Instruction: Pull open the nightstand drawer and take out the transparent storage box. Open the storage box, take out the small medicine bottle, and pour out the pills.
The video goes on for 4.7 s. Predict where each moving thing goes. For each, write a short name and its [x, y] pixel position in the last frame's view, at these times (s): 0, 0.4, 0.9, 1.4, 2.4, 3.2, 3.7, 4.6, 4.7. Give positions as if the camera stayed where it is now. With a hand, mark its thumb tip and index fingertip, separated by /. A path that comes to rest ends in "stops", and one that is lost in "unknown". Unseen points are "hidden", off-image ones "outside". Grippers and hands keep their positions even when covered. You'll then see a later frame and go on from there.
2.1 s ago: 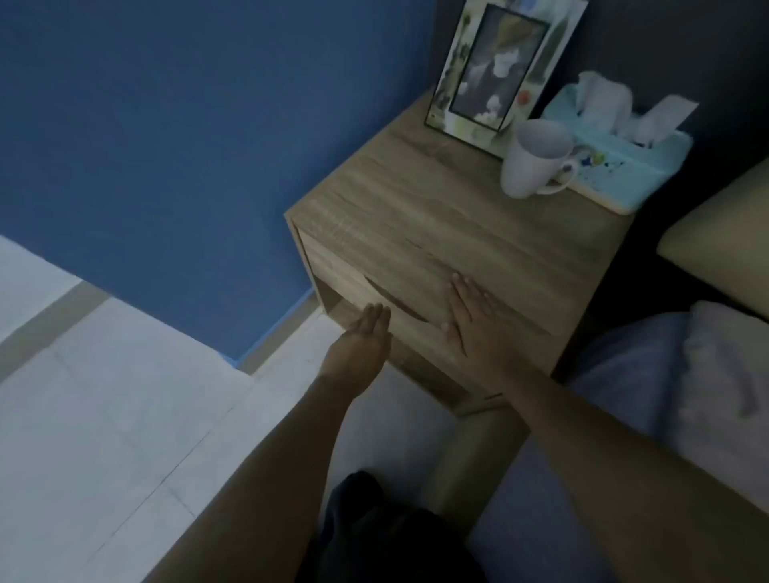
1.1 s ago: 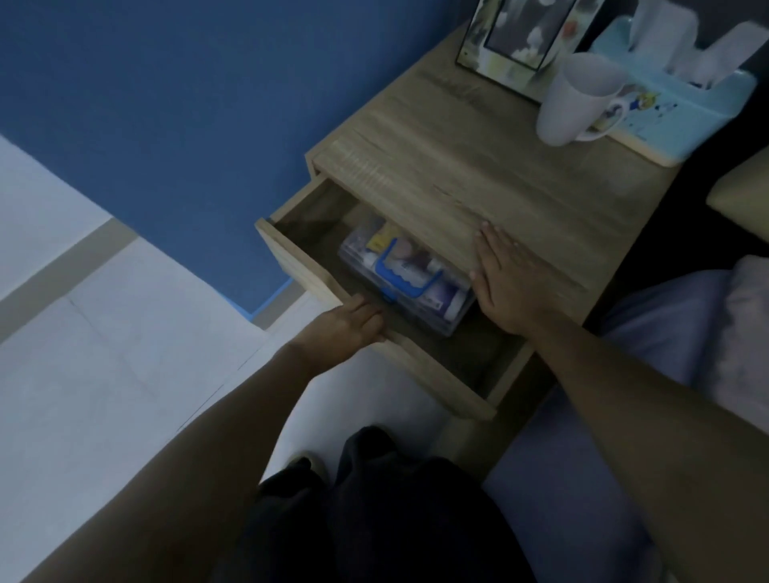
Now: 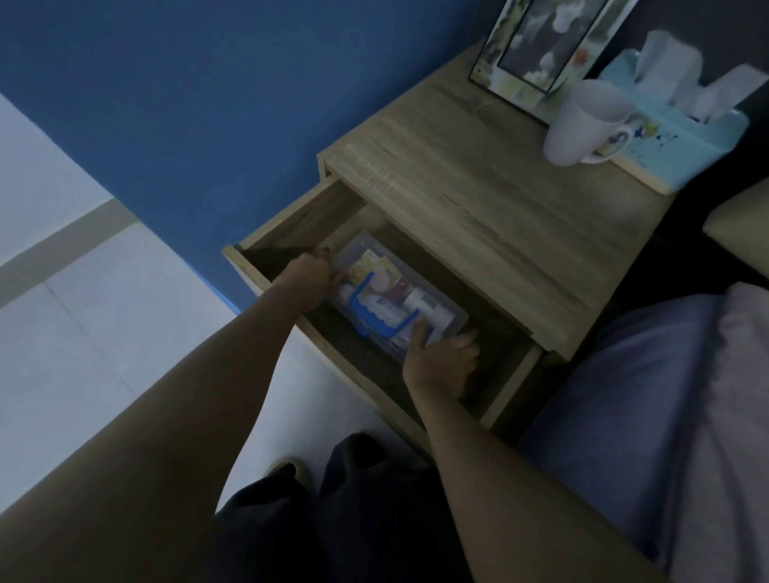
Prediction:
transparent storage box with blue handle: [392, 301] [387, 297] [458, 287] [544, 115] [507, 122] [490, 132] [507, 119] [482, 138] [480, 141]
left hand: [345, 270]/[333, 266] [344, 269]/[329, 268] [323, 193]/[285, 200] [405, 147]/[376, 143] [469, 180]/[466, 210] [415, 208]/[396, 197] [404, 206]/[376, 117] [420, 159]/[389, 119] [420, 158]/[389, 118]
right hand: [418, 320]/[470, 324] [410, 321]/[455, 327] [436, 276]/[489, 282] [526, 142]/[558, 159] [519, 146]/[534, 123] [502, 160]/[535, 120] [527, 150]/[530, 99] [535, 41]/outside [528, 48]/[543, 5]

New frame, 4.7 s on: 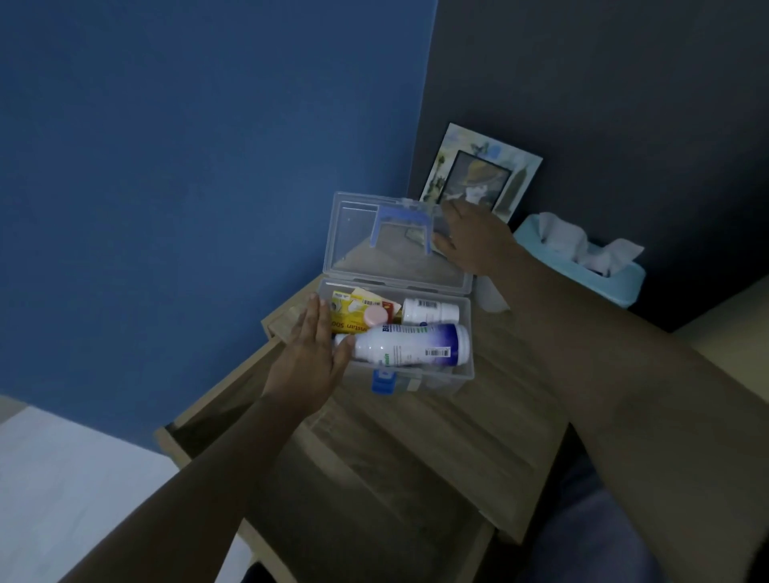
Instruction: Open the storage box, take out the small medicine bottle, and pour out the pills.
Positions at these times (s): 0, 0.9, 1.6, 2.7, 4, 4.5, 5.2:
round pink bottle cap: [375, 316] [375, 315] [385, 291] [531, 433] [530, 428] [537, 442] [524, 438]
small clear medicine bottle: hidden [375, 320] [386, 297] [531, 440] [534, 435] [544, 447] [537, 443]
left hand: [348, 336]/[321, 298] [349, 336]/[320, 298] [341, 324]/[329, 285] [497, 449]/[488, 387] [529, 417]/[498, 390] [550, 426]/[510, 389] [530, 417]/[508, 384]
right hand: [438, 234]/[447, 201] [382, 317]/[364, 305] [383, 299]/[375, 275] [510, 475]/[525, 362] [513, 453]/[504, 361] [524, 460]/[514, 373] [516, 465]/[507, 380]

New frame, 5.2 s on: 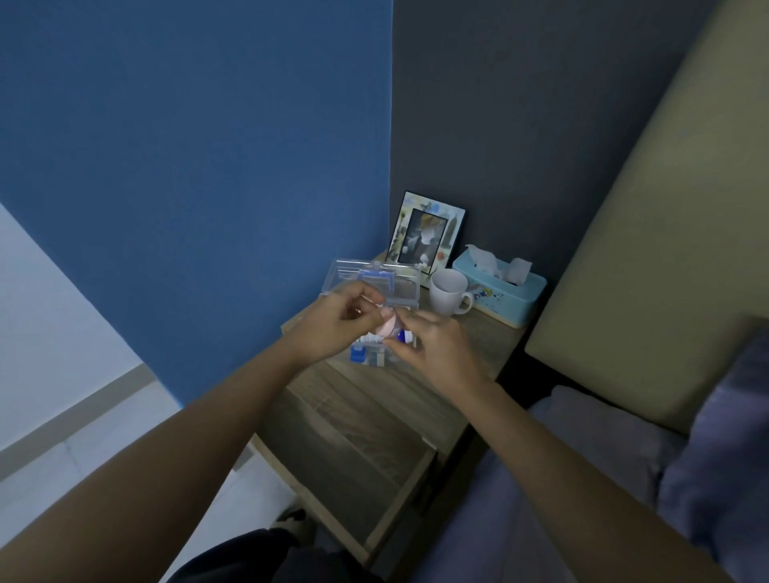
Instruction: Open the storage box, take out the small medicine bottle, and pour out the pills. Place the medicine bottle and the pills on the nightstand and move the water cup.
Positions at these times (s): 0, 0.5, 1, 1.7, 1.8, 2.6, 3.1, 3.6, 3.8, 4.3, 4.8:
round pink bottle cap: [384, 322] [375, 330] [399, 389] [410, 384] stops
small clear medicine bottle: [392, 326] [410, 332] [430, 392] [431, 384] stops
white mug: [448, 292] [448, 292] [448, 292] [448, 292] [448, 292] [448, 292] [446, 292] [452, 304] [461, 328] [455, 344] [445, 333]
left hand: [387, 314]/[384, 307] [382, 306]/[387, 318] [405, 396]/[399, 377] [411, 393]/[407, 376] [413, 391]/[408, 377] [396, 393]/[391, 379] [396, 399]/[389, 398] [400, 390]/[390, 396] [399, 390]/[389, 396] [397, 392]/[393, 396] [377, 337]/[370, 319]
right hand: [386, 338]/[387, 307] [406, 351]/[416, 322] [427, 401]/[433, 391] [425, 395]/[438, 379] [426, 393]/[434, 382] [463, 341]/[464, 343] [480, 290]/[465, 297] [477, 301]/[467, 299] [487, 333]/[482, 334] [482, 351]/[474, 354] [487, 297]/[480, 298]

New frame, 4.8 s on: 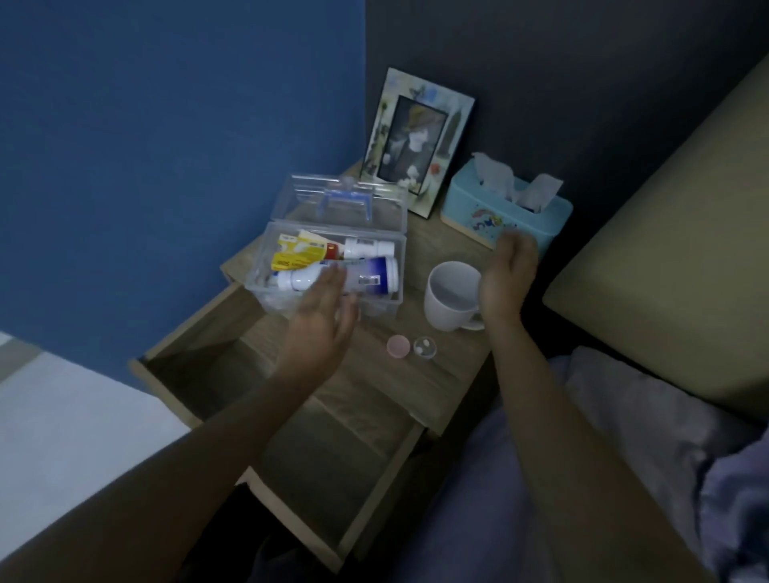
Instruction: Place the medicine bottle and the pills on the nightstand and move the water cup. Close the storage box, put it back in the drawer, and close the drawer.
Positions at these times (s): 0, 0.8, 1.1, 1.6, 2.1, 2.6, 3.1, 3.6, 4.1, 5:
left hand: [351, 295]/[341, 266] [245, 233]/[266, 251] [222, 234]/[266, 256] [279, 246]/[294, 255] [276, 248]/[288, 252] [293, 323]/[307, 325] [314, 319]/[321, 308] [312, 296]/[325, 302] [315, 309]/[325, 310] [318, 315]/[322, 319]
right hand: [509, 235]/[498, 236] [409, 152]/[398, 180] [405, 162]/[408, 171] [381, 293]/[386, 257] [327, 266]/[324, 233] [329, 266]/[324, 232] [328, 266]/[324, 232] [327, 267]/[323, 232] [318, 290]/[323, 232] [318, 295]/[323, 231]

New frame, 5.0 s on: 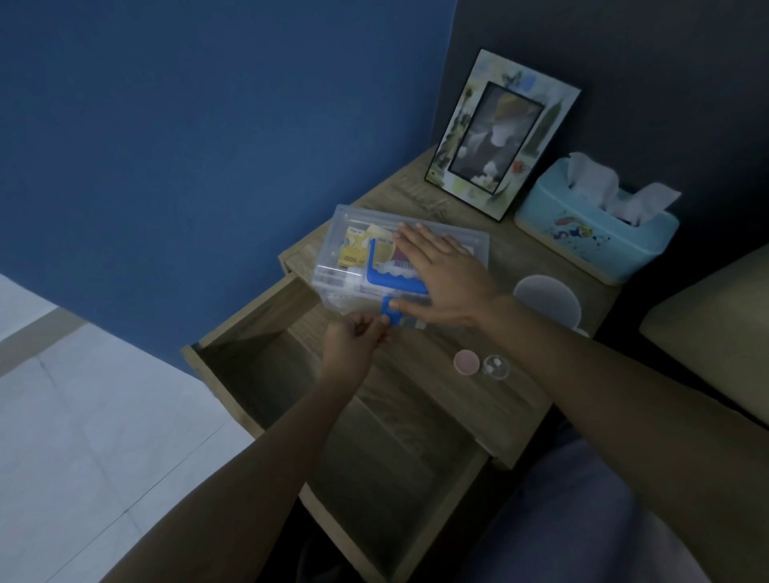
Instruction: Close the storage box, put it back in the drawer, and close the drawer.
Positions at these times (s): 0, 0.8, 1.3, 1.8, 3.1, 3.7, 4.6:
wooden nightstand drawer: [344, 430] [344, 430] [344, 430] [344, 430] [344, 430] [344, 430] [352, 390]
transparent storage box with blue handle: [400, 268] [400, 267] [401, 267] [374, 297] [347, 395] [340, 394] [355, 368]
left hand: [383, 319]/[387, 325] [327, 215]/[320, 238] [349, 219]/[326, 247] [286, 227]/[264, 275] [307, 347]/[306, 354] [278, 336]/[269, 333] [244, 305]/[263, 327]
right hand: [389, 300]/[398, 229] [406, 247]/[441, 204] [419, 236]/[474, 229] [414, 277]/[510, 283] [373, 404]/[419, 412] [348, 402]/[389, 401] [367, 356]/[384, 315]

